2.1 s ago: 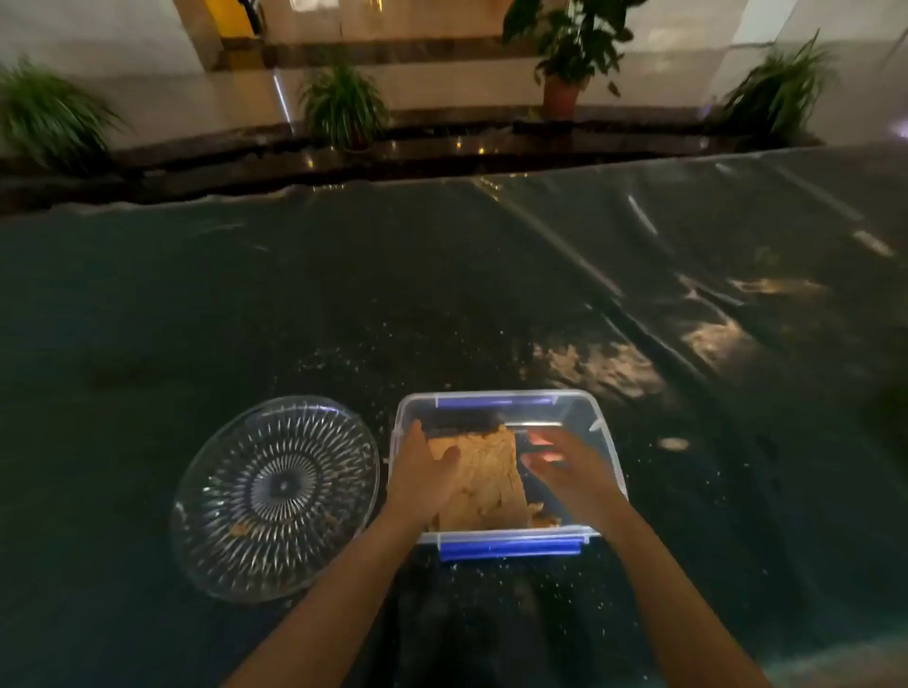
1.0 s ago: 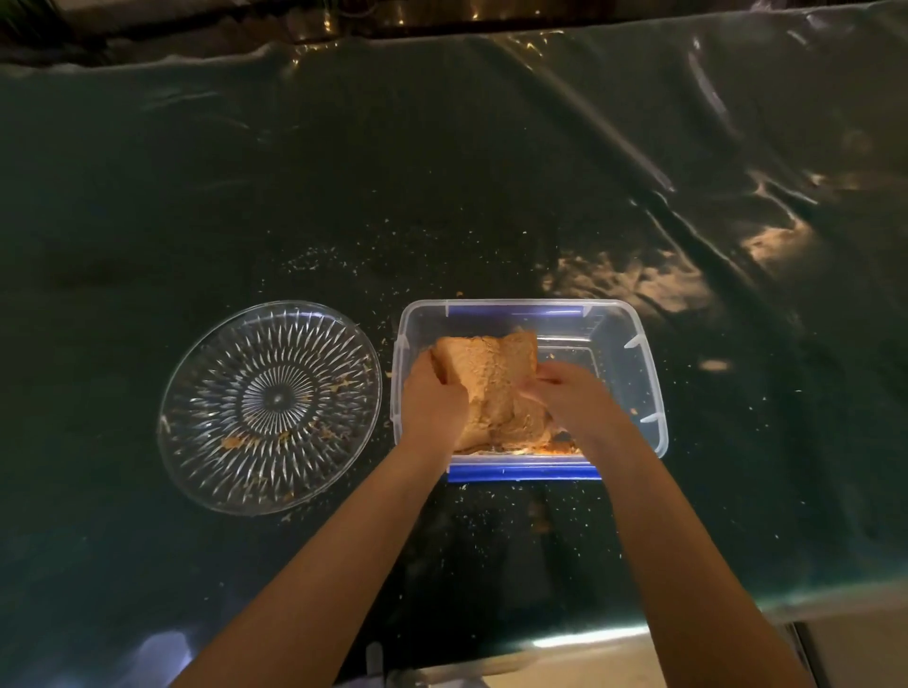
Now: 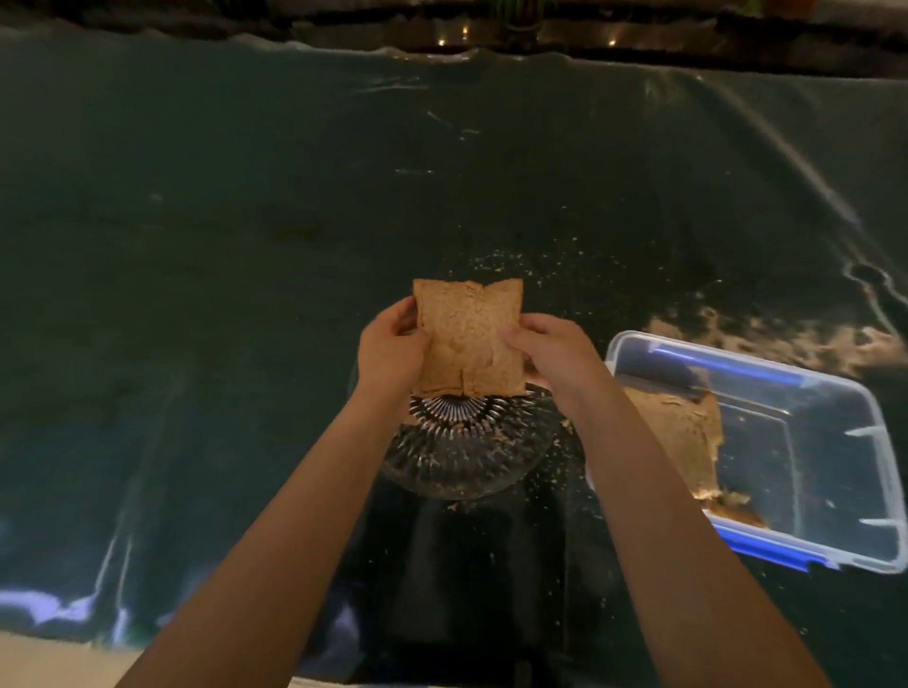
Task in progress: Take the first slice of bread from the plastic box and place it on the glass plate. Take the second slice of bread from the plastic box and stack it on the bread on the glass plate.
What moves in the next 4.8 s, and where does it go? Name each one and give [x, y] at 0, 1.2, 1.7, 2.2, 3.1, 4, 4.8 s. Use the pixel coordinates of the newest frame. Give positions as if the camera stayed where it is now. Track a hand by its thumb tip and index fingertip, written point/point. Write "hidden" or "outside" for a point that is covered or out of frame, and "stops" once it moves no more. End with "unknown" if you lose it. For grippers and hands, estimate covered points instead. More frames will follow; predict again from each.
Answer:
slice of brown bread: [675, 440] [675, 440] [675, 440] [675, 440] [676, 446] [653, 367] [459, 354]
left hand: [426, 333]/[418, 302] [444, 319]/[440, 281] [616, 338]/[603, 306] [689, 408]/[655, 372] [651, 423]/[631, 417] [623, 340]/[598, 316] [424, 343]/[425, 315]
right hand: [501, 327]/[497, 320] [542, 306]/[549, 304] [715, 331]/[699, 331] [771, 408]/[762, 415] [695, 424]/[700, 428] [691, 338]/[693, 328] [485, 336]/[500, 327]

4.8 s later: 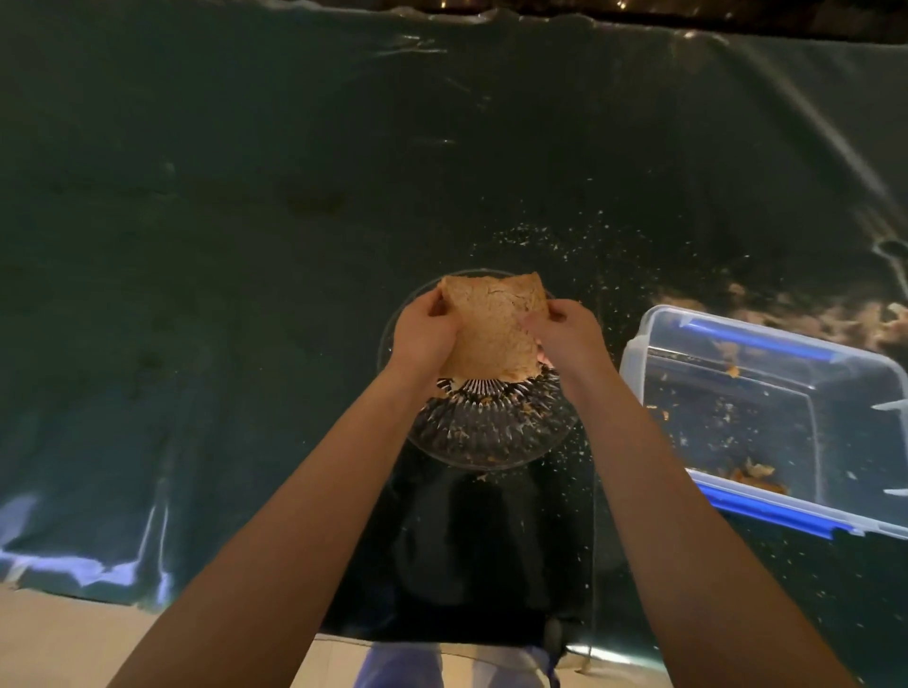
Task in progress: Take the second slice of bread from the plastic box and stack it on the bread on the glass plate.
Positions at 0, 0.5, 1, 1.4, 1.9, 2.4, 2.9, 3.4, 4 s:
slice of brown bread: [492, 328] [492, 325] [490, 325] [491, 328] [487, 357] [491, 346] [491, 352] [486, 377] [484, 386]
left hand: [458, 316]/[456, 289] [456, 316]/[449, 285] [466, 316]/[457, 299] [464, 326]/[452, 290] [460, 350]/[451, 316] [465, 334]/[452, 301] [459, 341]/[446, 312] [451, 367]/[444, 359] [453, 374]/[434, 338]
right hand: [519, 310]/[531, 301] [518, 312]/[531, 302] [511, 313]/[518, 309] [501, 324]/[527, 303] [500, 349]/[531, 320] [501, 335]/[532, 312] [504, 346]/[539, 324] [507, 364]/[533, 354] [508, 374]/[541, 350]

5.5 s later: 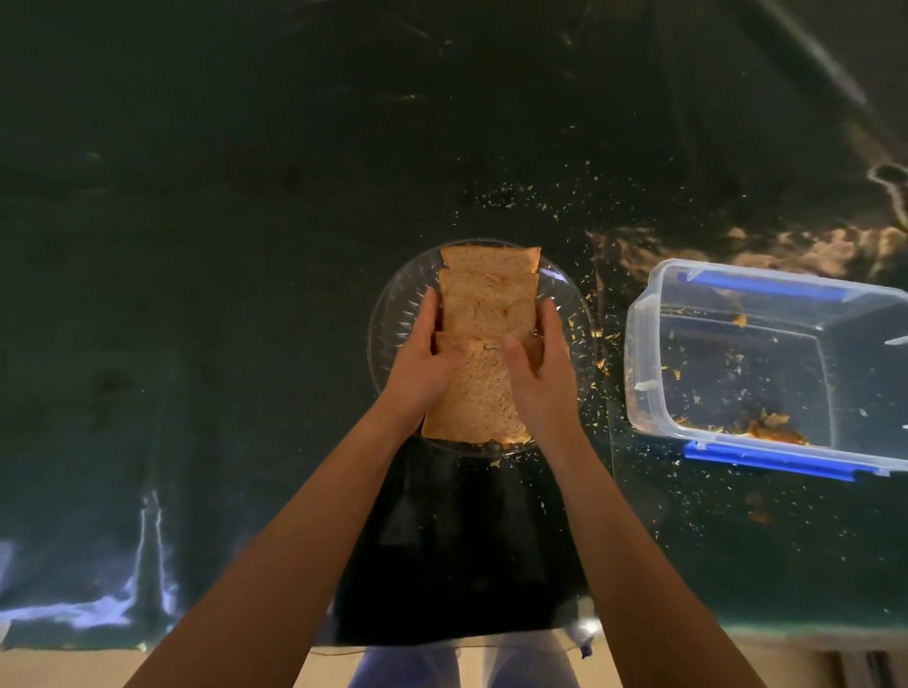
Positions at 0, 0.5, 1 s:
left hand: [466, 339]/[434, 285] [468, 337]/[439, 285] [463, 353]/[428, 306]
right hand: [502, 333]/[542, 295] [509, 330]/[536, 291] [525, 345]/[543, 317]

